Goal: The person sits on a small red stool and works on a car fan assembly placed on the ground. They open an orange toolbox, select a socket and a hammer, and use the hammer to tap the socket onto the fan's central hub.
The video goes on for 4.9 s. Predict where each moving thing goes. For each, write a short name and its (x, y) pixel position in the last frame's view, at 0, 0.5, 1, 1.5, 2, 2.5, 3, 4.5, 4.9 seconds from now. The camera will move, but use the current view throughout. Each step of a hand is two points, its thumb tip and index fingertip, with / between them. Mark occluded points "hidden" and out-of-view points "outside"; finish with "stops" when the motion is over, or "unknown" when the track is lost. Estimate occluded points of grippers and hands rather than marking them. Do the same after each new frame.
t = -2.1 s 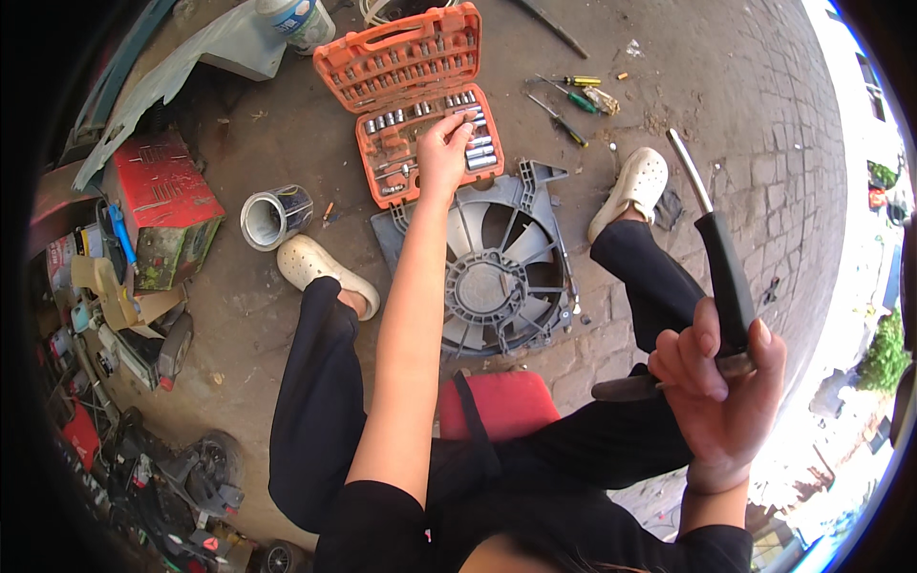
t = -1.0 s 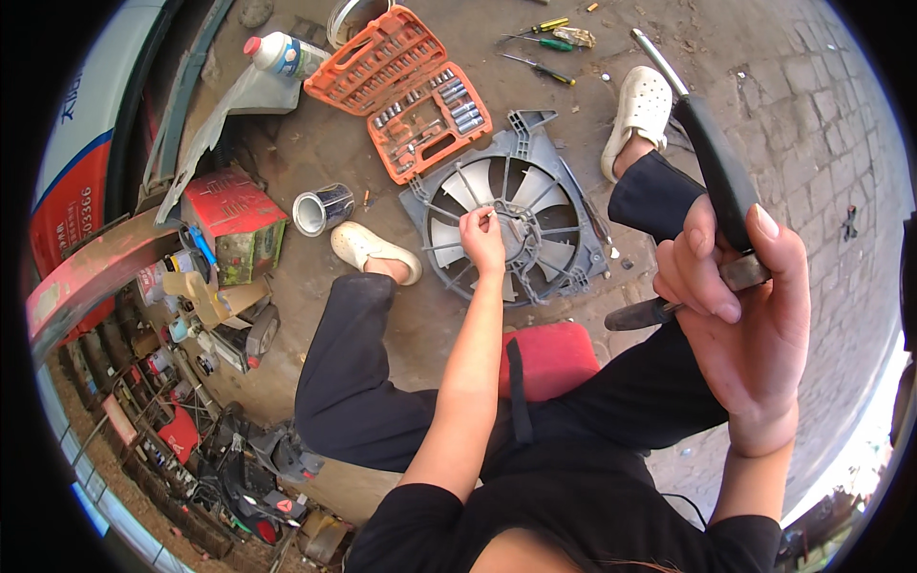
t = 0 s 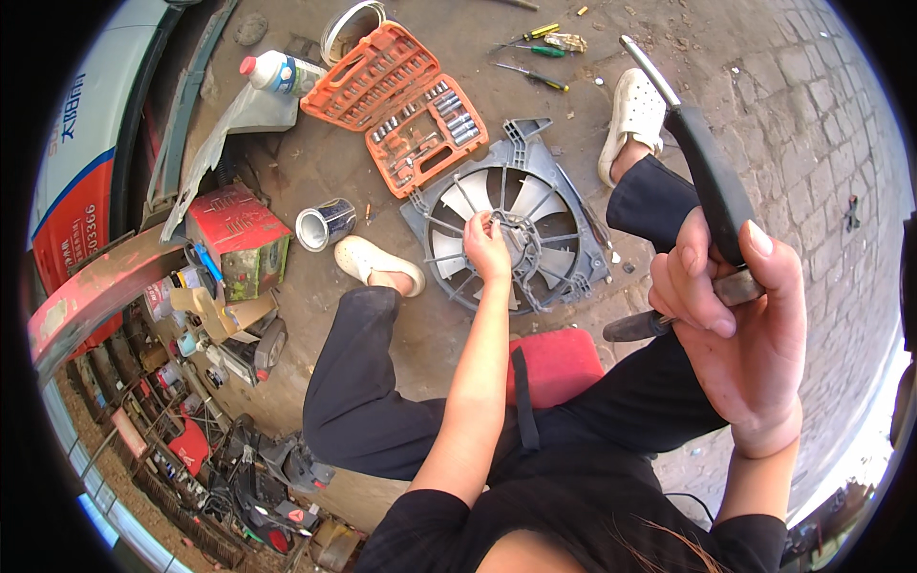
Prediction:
ratchet wrench with black-handled extension: (715, 193) (721, 197) (782, 169) (809, 170) (685, 217) (681, 225) (676, 233) stops
left hand: (496, 224)/(488, 214) (498, 220)/(492, 218) (498, 218)/(491, 214) (498, 215)/(493, 209) (491, 226)/(481, 212) (508, 219)/(493, 203) (508, 265)/(479, 248) (494, 247)/(459, 235) (497, 258)/(469, 249)
right hand: (753, 204)/(698, 270) (751, 214)/(690, 265) (813, 168)/(775, 198) (789, 165)/(778, 172) (670, 230)/(684, 233) (645, 277)/(646, 276) (695, 283)/(692, 286) (578, 16)/(576, 5) (521, 8)/outside

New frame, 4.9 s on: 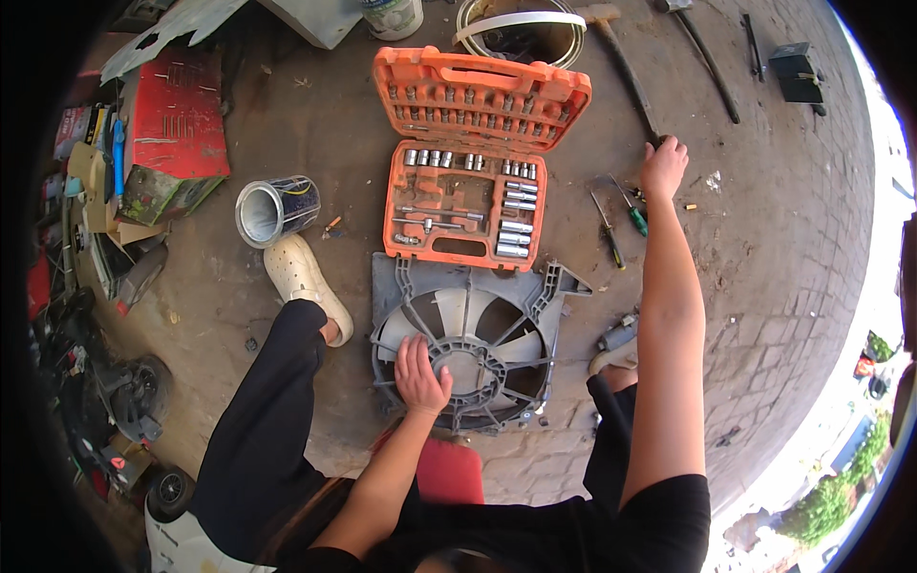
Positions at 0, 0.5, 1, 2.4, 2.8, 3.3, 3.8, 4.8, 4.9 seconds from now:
rusty hammer with wooden handle: (625, 72) (611, 76) (619, 109) (646, 274) (516, 456) (489, 433) (490, 423) stops
left hand: (445, 366)/(422, 339) (447, 362)/(425, 335) (450, 364)/(428, 338) (454, 353)/(433, 328) (469, 352)/(455, 334) (497, 353)/(496, 342) stops
right hand: (647, 145)/(665, 140) (619, 152)/(640, 155) (629, 206)/(649, 213) (638, 272)/(647, 292) (545, 397)/(540, 421) (509, 406)/(510, 423) (510, 393)/(515, 410) stops

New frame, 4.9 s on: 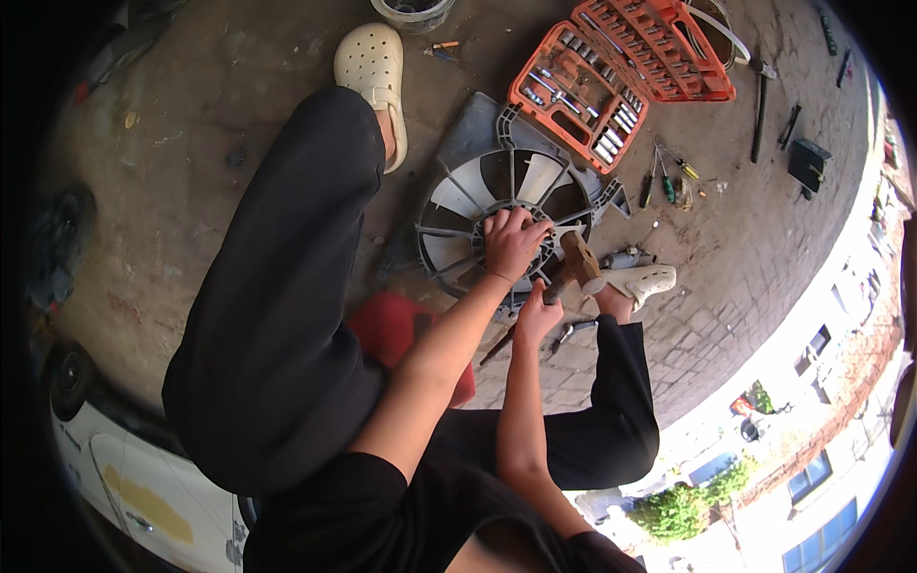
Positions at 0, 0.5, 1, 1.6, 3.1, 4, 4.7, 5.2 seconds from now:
rusty hammer with wooden handle: (549, 297) (539, 293) (542, 298) (544, 300) (569, 296) (553, 287) stops
right hand: (540, 278)/(532, 294) (528, 278)/(522, 291) (531, 283)/(523, 296) (533, 287)/(528, 302) (571, 277)/(561, 292) (560, 314)/(563, 320) (575, 324)/(573, 332) (591, 318)/(587, 336)

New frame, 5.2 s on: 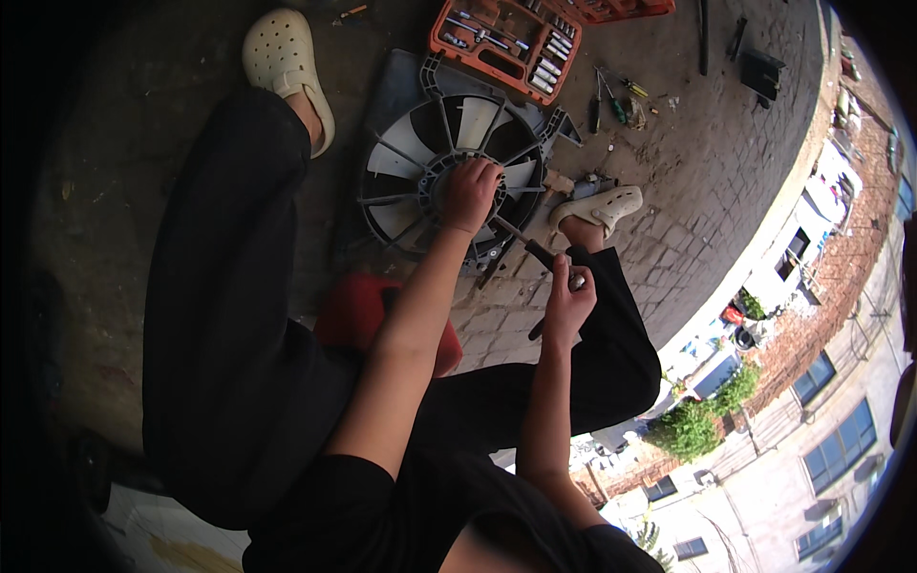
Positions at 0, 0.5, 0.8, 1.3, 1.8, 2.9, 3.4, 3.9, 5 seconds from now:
ratchet wrench with black-handled extension: (546, 258) (548, 236) (544, 226) (539, 217) (541, 209) (550, 208) (539, 216) stops
left hand: (499, 181)/(500, 172) (497, 180)/(499, 172) (498, 178)/(499, 173) (500, 178)/(501, 171) (501, 179)/(501, 171) (512, 180)/(515, 196) stops
right hand: (561, 256)/(562, 275) (547, 237)/(556, 234) (537, 230)/(552, 220) (534, 223)/(536, 201) (534, 211)/(531, 194) (535, 214)/(543, 192) (524, 231)/(543, 202) (554, 233)/(550, 212) (552, 244)/(553, 209)

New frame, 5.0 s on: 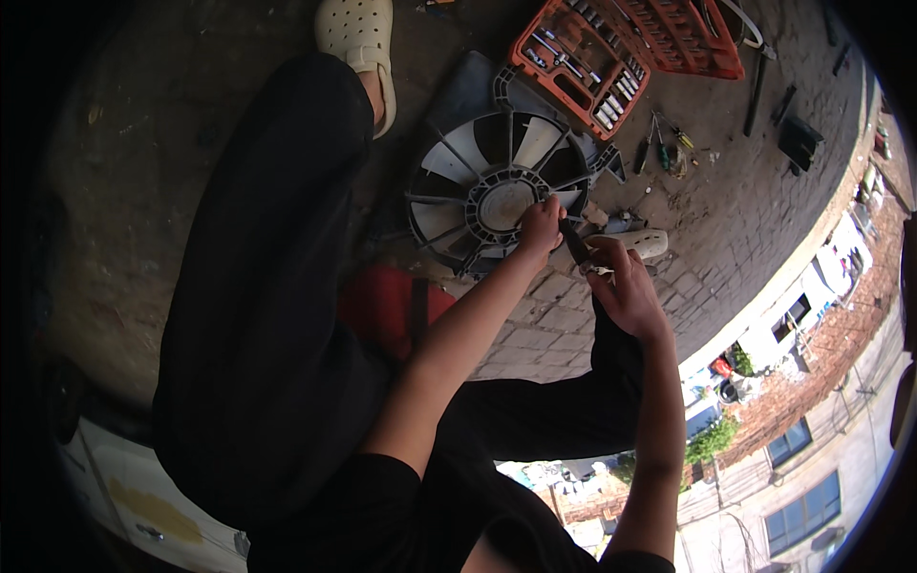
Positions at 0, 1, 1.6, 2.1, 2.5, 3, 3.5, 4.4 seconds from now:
ratchet wrench with black-handled extension: (576, 245) (596, 242) (588, 246) (570, 243) (573, 248) (574, 250) (663, 285) (613, 337)
left hand: (554, 194)/(559, 218) (580, 206)/(579, 232) (573, 209)/(577, 229) (563, 203)/(566, 221) (561, 202)/(568, 222) (558, 198)/(564, 222) (674, 267)/(682, 261) (619, 294)/(641, 287)
right hand: (588, 276)/(596, 244) (584, 233)/(586, 222) (576, 239)/(581, 224) (562, 243)/(565, 225) (565, 268)/(585, 228) (569, 276)/(589, 248) (658, 308)/(661, 285) (610, 363)/(643, 355)

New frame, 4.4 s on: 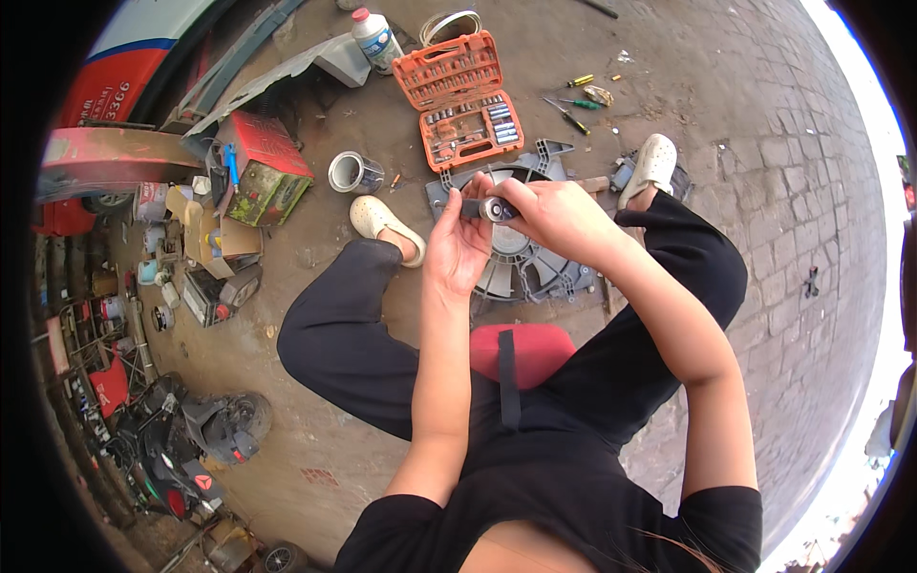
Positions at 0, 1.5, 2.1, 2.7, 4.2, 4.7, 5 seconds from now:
ratchet wrench with black-handled extension: (484, 209) (501, 203) (503, 206) (528, 192) (534, 212) (531, 218) (536, 222)
small metal bit socket: hidden (460, 219) (486, 215) (505, 212) hidden hidden hidden
left hand: (447, 192)/(471, 177) (485, 227)/(473, 202) (480, 227)/(478, 209) (499, 223)/(497, 216) (515, 197)/(531, 199) (511, 205)/(534, 205) (519, 211)/(532, 209)
right hand: (507, 223)/(509, 194) (497, 217)/(510, 193) (500, 215)/(514, 194) (524, 199)/(541, 185) (520, 225)/(524, 197) (516, 236)/(531, 202) (537, 246)/(534, 207)

